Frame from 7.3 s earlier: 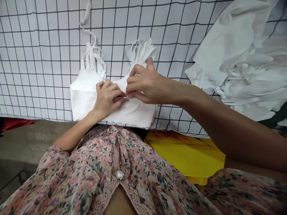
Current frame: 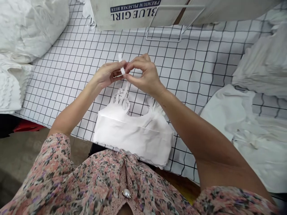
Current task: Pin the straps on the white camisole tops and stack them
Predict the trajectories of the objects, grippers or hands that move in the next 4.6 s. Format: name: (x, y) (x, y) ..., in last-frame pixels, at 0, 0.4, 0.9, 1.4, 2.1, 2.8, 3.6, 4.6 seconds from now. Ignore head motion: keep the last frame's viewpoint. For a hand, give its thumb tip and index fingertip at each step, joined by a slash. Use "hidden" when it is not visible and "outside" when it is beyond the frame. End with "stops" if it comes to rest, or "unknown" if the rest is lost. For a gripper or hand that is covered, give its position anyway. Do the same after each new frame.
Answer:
left hand: (128, 57)/(124, 67) (125, 54)/(122, 58) (128, 73)/(123, 75) (126, 93)/(118, 95) (118, 124)/(114, 119) (120, 125)/(118, 125) (120, 126)/(118, 125) (119, 124)/(113, 125)
right hand: (122, 74)/(124, 76) (125, 70)/(126, 71) (124, 75)/(124, 75) (118, 100)/(119, 94) (120, 117)/(126, 120) (115, 122)/(123, 123) (117, 121)/(123, 125) (117, 101)/(123, 98)

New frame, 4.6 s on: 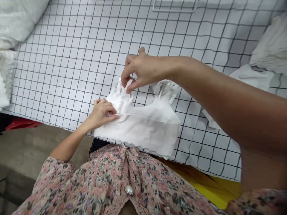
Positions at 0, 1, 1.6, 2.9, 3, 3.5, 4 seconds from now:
left hand: (120, 117)/(114, 118) (130, 128)/(122, 104) (142, 131)/(138, 108) outside outside outside (56, 97)/(32, 83)
right hand: (118, 91)/(124, 88) (139, 133)/(154, 115) (142, 141)/(152, 123) (152, 127)/(166, 124) (140, 119)/(147, 111) (61, 86)/(61, 75) (78, 80)/(89, 50)

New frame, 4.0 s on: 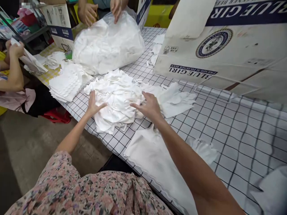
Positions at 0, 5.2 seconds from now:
loose heap of white camisoles: (117, 100) outside
left hand: (107, 106)/(95, 91) (215, 148)/(224, 134)

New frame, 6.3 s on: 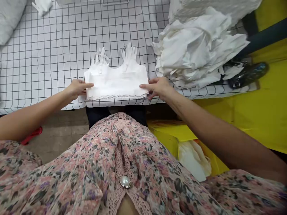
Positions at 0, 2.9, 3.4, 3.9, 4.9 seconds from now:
small stack of white camisole tops: (117, 82) outside outside outside outside
right hand: (137, 86)/(144, 85) outside outside unknown

